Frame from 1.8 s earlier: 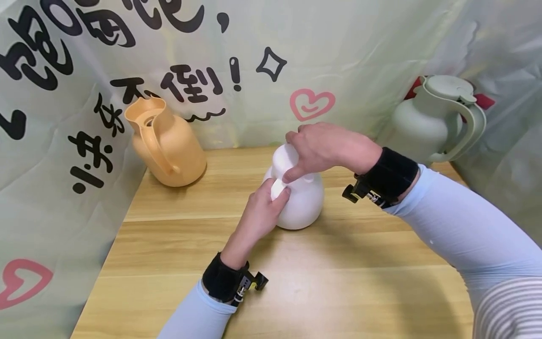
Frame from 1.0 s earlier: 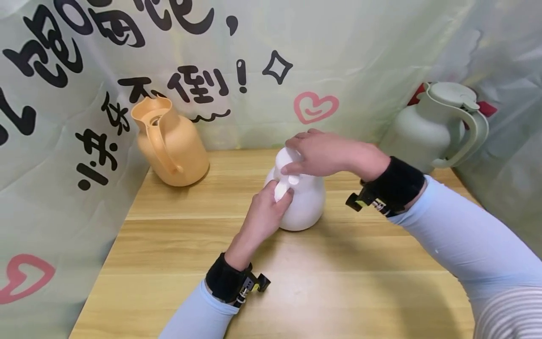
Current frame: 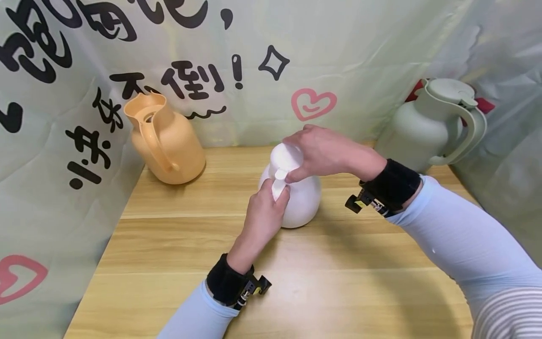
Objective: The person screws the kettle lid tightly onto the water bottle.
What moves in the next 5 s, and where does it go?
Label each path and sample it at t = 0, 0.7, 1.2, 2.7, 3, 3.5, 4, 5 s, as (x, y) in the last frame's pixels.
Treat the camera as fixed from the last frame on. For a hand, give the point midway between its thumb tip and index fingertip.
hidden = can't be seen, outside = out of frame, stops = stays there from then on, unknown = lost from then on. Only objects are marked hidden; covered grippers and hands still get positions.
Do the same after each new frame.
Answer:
white thermos jug: (293, 193) (292, 190) (294, 177) (311, 168) (327, 161) (349, 154) (353, 150) (353, 150)
white jug lid: (287, 157) (288, 156) (296, 143) (318, 135) (338, 128) (366, 120) (370, 117) (370, 116)
left hand: (289, 190) (298, 192) (298, 195) (297, 235) (296, 236) (294, 235) (294, 235) (274, 215)
right hand: (291, 168) (292, 160) (306, 149) (338, 174) (355, 166) (380, 156) (382, 152) (382, 164)

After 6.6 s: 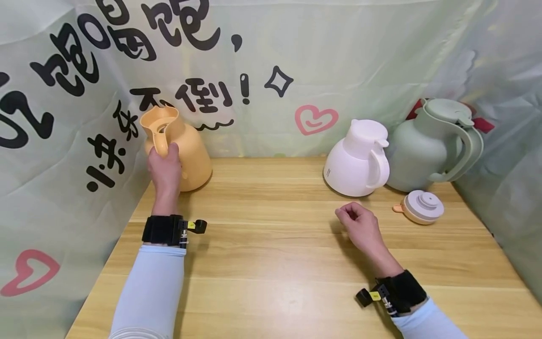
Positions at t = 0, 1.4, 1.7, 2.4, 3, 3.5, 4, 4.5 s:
orange thermos jug: (179, 153) (221, 171) (231, 173) (261, 182) (272, 185) stops
left hand: (174, 145) (213, 174) (223, 177) (252, 190) (263, 194) stops
right hand: (345, 212) (345, 212) (345, 212) (346, 212) (365, 210) (418, 214) (434, 215) (427, 207)

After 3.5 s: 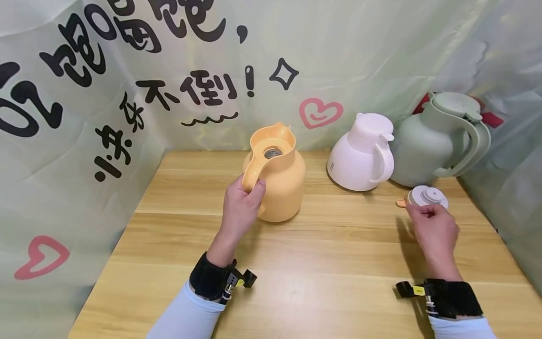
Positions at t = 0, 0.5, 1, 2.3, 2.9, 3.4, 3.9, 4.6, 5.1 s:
orange thermos jug: (276, 178) (276, 178) (276, 179) (288, 188) stops
orange and white jug lid: (428, 199) (427, 202) (421, 200) (339, 129) (289, 136) (285, 147) stops
left hand: (266, 186) (267, 187) (267, 188) (285, 199) stops
right hand: (421, 210) (438, 211) (431, 203) (347, 118) (288, 130) (284, 147) (285, 148) (287, 150) (289, 141)

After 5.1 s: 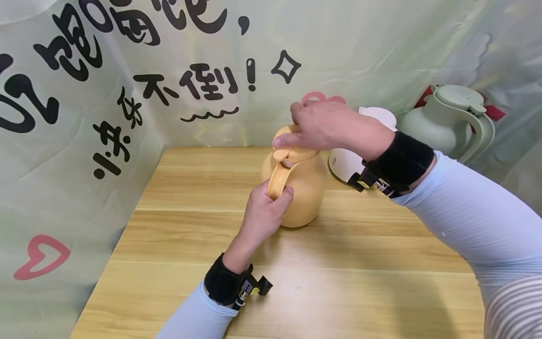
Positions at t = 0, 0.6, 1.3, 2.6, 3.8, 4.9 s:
right hand: (294, 136) (296, 143) (295, 140) (295, 148) (295, 145) (294, 143)

